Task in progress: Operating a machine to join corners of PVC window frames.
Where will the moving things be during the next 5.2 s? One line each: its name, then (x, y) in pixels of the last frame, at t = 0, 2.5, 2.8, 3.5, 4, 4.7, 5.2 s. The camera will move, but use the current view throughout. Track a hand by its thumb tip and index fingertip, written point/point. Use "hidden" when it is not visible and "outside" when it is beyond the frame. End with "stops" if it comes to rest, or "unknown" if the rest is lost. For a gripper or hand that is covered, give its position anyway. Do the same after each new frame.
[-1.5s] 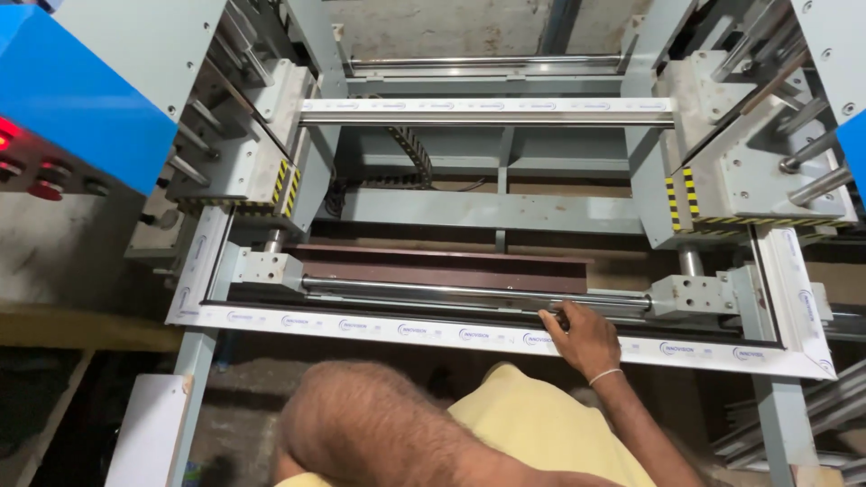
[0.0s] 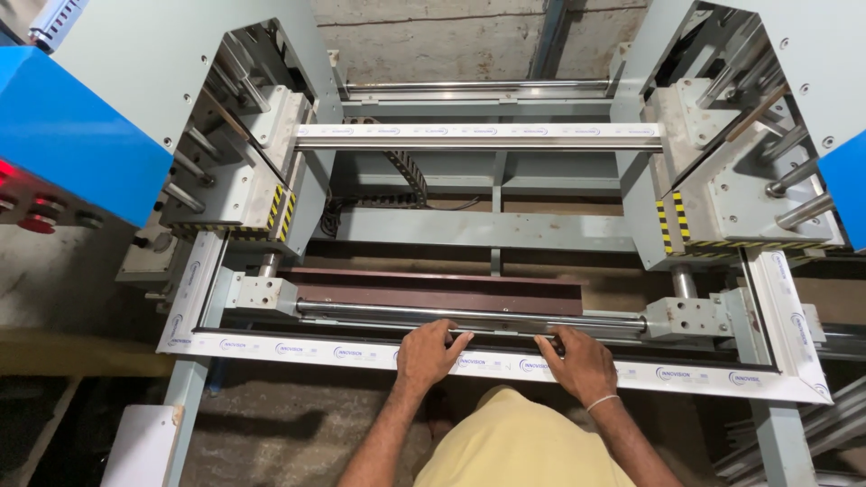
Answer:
left hand: (470, 336)/(452, 329) (475, 334)/(455, 331) (474, 334)/(454, 328) (404, 340)/(385, 337) (346, 326)/(330, 333) (346, 324)/(332, 329) (348, 321)/(333, 327)

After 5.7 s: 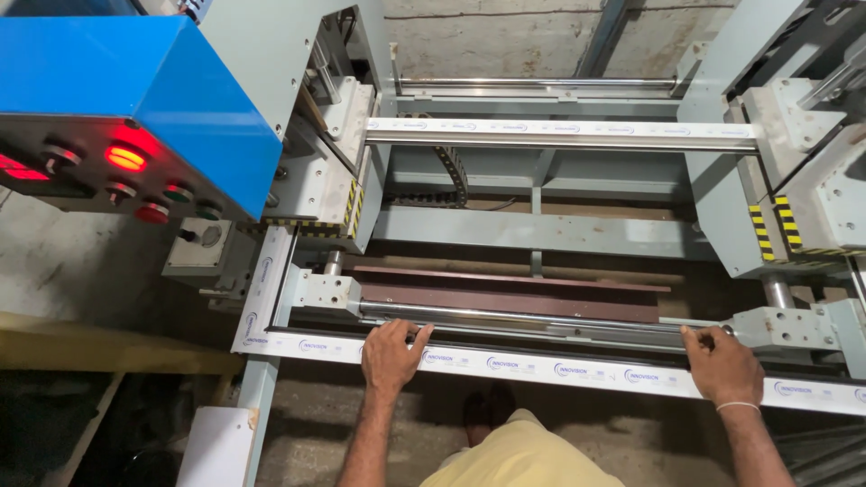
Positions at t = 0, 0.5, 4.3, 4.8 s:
left hand: (432, 329)/(415, 337) (464, 342)/(433, 344) unknown

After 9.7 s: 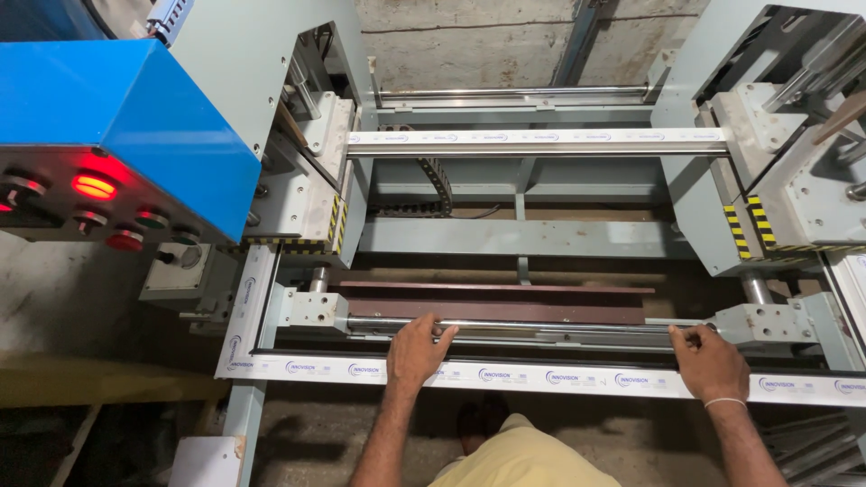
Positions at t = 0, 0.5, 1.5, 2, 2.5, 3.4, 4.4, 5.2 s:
left hand: (455, 328)/(437, 325) (454, 329)/(437, 324) (454, 328)/(438, 322) (454, 327)/(437, 319) (453, 328)/(437, 326) (454, 328)/(438, 321) (428, 323)/(412, 315) (442, 329)/(425, 321)
right hand: (672, 331)/(682, 340) (671, 333)/(682, 341) (672, 332)/(682, 340) (670, 332)/(681, 341) (669, 330)/(679, 338) (671, 331)/(684, 340) (680, 341)/(691, 357) (674, 338)/(686, 351)

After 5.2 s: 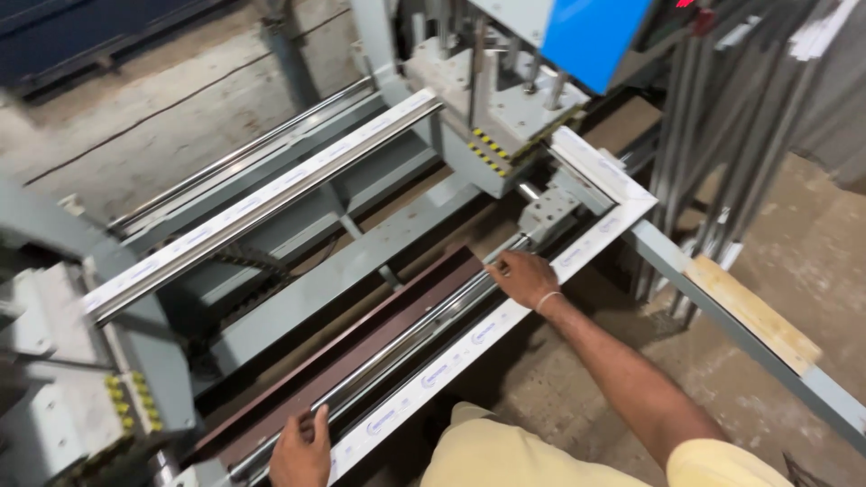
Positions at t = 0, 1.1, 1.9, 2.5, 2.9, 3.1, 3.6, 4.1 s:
left hand: (323, 410)/(305, 416) (327, 411)/(311, 416) (337, 411)/(323, 416) (378, 403)/(356, 412) stops

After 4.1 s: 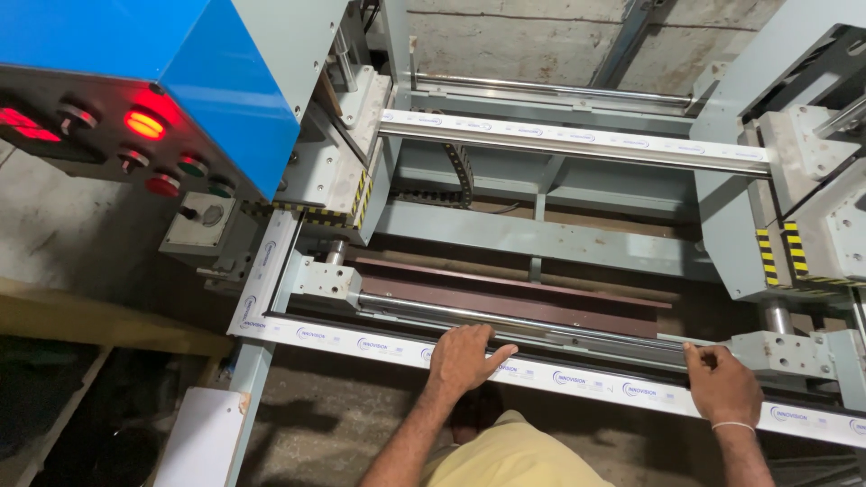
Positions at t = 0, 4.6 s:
right hand: (687, 349)/(696, 364) (703, 335)/(719, 343)

